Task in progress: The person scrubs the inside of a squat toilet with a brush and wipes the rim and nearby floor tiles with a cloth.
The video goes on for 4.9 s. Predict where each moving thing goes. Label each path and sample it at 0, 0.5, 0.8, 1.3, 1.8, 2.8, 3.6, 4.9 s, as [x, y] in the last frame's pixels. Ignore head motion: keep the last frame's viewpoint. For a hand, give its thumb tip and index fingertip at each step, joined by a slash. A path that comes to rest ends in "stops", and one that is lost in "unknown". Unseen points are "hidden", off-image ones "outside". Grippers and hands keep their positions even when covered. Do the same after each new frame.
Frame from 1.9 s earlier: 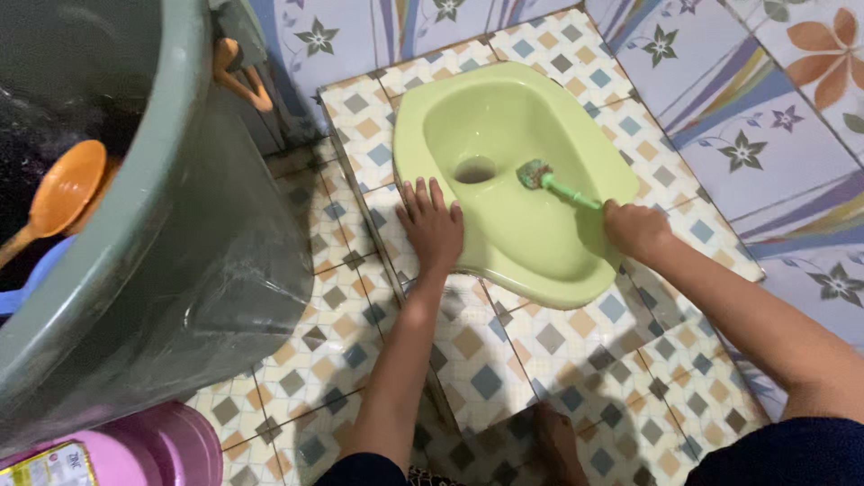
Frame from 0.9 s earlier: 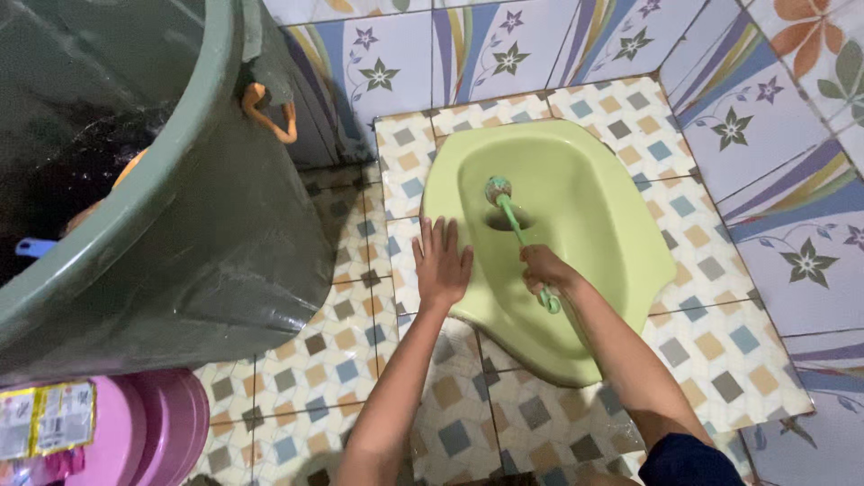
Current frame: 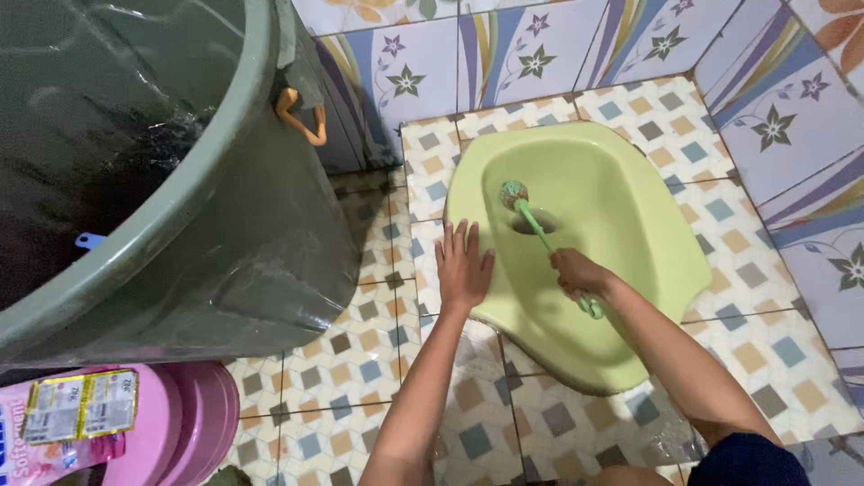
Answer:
green toilet brush: [544, 240] [543, 227] [526, 234] [575, 184] [531, 185] [487, 171] [645, 168] [721, 241]
right hand: [555, 257]/[558, 267] [550, 246]/[549, 259] [528, 254]/[534, 270] [576, 208]/[584, 216] [538, 219]/[543, 218] [498, 191]/[507, 192] [647, 194]/[655, 195] [730, 275]/[740, 276]

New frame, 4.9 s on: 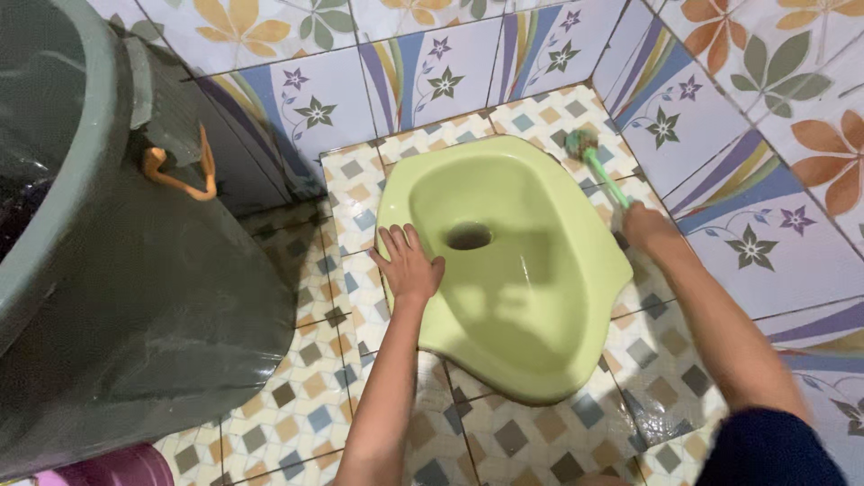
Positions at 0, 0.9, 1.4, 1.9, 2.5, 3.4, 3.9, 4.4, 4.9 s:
green toilet brush: [614, 192] [610, 160] [676, 294] [581, 206] [613, 234] [671, 224] [728, 324] [697, 339] [668, 368]
left hand: [440, 261]/[404, 227] [437, 255]/[403, 219] [440, 258]/[405, 218] [431, 259]/[408, 211] [436, 251]/[411, 208] [437, 256]/[415, 210] [436, 257]/[416, 215] stops
right hand: [629, 217]/[637, 216] [615, 194]/[626, 189] [699, 334]/[708, 330] [592, 234]/[597, 237] [625, 263]/[636, 259] [682, 260]/[687, 256] [750, 375]/[755, 361] [720, 373]/[716, 391] [673, 407]/[673, 408]

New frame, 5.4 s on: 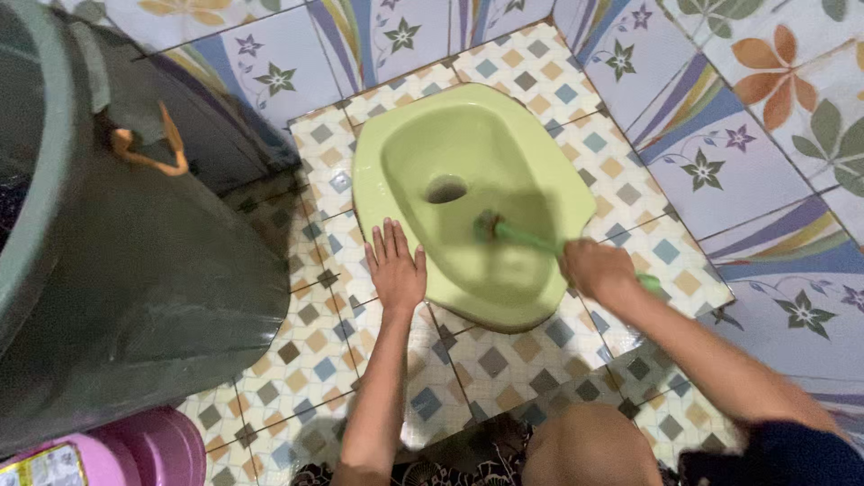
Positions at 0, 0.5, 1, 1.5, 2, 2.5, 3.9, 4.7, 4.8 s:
green toilet brush: [556, 248] [492, 233] [466, 209] [465, 203] [486, 196] [510, 216] [320, 267] [306, 263] [301, 266]
left hand: [420, 247]/[393, 221] [419, 249]/[392, 222] [429, 254]/[391, 224] [424, 251]/[386, 221] [423, 250]/[384, 222] [402, 238]/[381, 220] [315, 351]/[311, 315] [310, 349]/[314, 327] [311, 347]/[316, 320]
right hand: [562, 260]/[580, 273] [503, 241]/[515, 248] [480, 210]/[479, 209] [472, 213]/[475, 212] [500, 198]/[500, 198] [524, 224]/[530, 226] [317, 287]/[315, 289] [305, 278]/[304, 281] [299, 280]/[297, 282]

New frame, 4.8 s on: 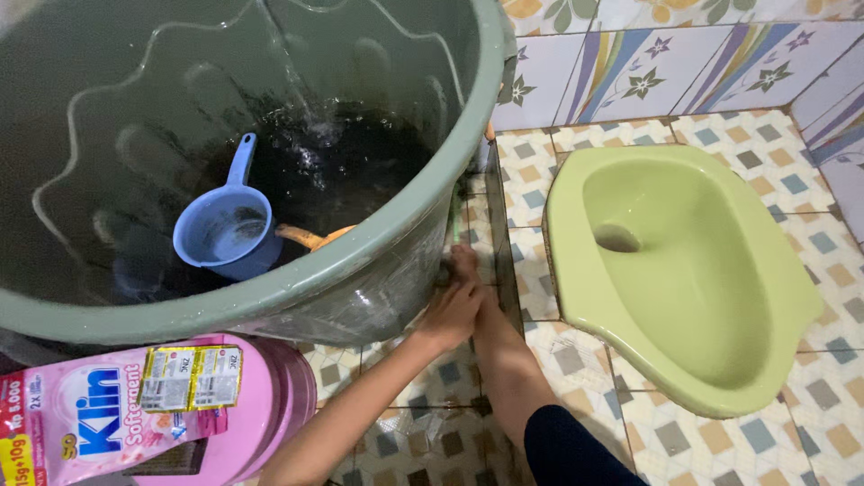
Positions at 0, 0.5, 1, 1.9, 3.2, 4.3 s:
green toilet brush: [458, 229] [473, 226] [459, 242] [465, 263] [479, 311] [461, 194]
left hand: [468, 316]/[482, 292] [471, 320]/[483, 291] [463, 311]/[478, 288] [468, 312]/[483, 293] [485, 326]/[485, 307] [468, 210]/[463, 199]
right hand: [450, 242]/[446, 242] [470, 232]/[466, 228] [450, 266]/[453, 258] [458, 287]/[469, 290] [483, 350]/[467, 366] [464, 247]/[455, 248]

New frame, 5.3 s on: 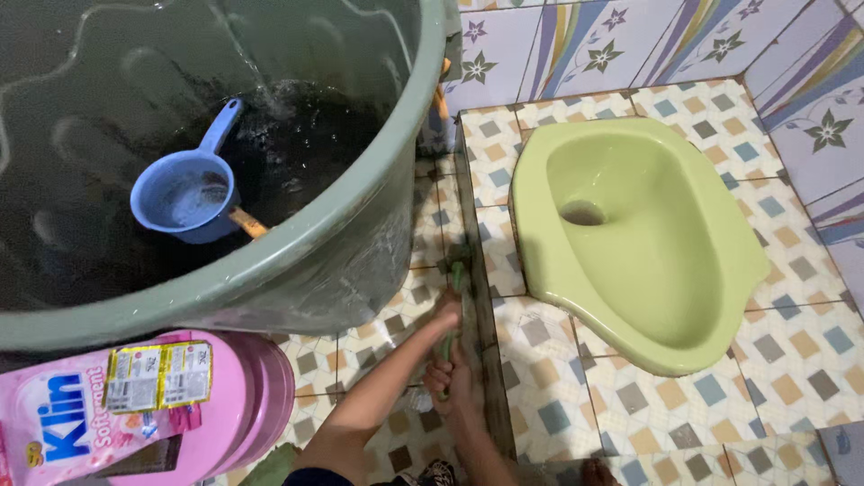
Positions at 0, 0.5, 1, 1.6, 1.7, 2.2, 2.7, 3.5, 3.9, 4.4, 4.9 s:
green toilet brush: [452, 311] [451, 228] [436, 164] [454, 254] [446, 244] [437, 213] [445, 212] [436, 263] [449, 273] [441, 287] [453, 281]
left hand: [472, 306]/[472, 304] [464, 224]/[462, 227] [446, 189]/[438, 190] [457, 264]/[446, 250] [457, 264]/[441, 245] [453, 250]/[445, 233] [450, 257]/[447, 243] [471, 280]/[470, 268] [477, 300]/[475, 286] [480, 309]/[474, 288] [462, 298]/[451, 278]
right hand: [460, 344]/[441, 356] [453, 266]/[444, 280] [436, 223]/[432, 227] [448, 305]/[456, 296] [446, 280]/[457, 268] [435, 219]/[437, 210] [449, 240]/[453, 230] [462, 288]/[464, 273] [476, 307]/[472, 290] [467, 322]/[460, 311] [449, 331]/[450, 324]

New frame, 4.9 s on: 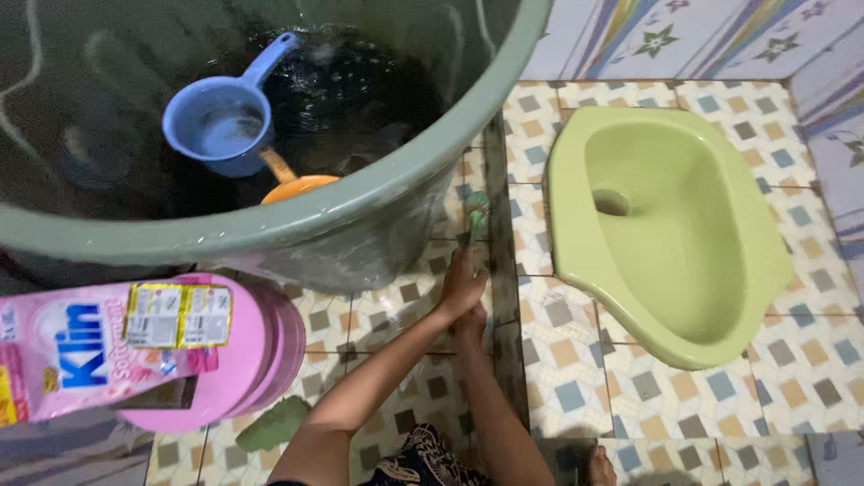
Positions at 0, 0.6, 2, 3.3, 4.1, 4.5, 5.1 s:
green toilet brush: [474, 250] [448, 253] stops
green scouring cloth: [273, 424] [273, 424] hidden [584, 107] [594, 102] [501, 99] [689, 118]
left hand: [484, 269]/[474, 246] [392, 289]/[395, 269] [224, 354]/[215, 350] [513, 154]/[492, 145] stops
right hand: [463, 300]/[463, 292] [393, 311]/[399, 309] [290, 360]/[269, 345] [600, 111]/[591, 94] [611, 108]/[603, 94] [523, 99]/[511, 89] [684, 139]/[696, 124]

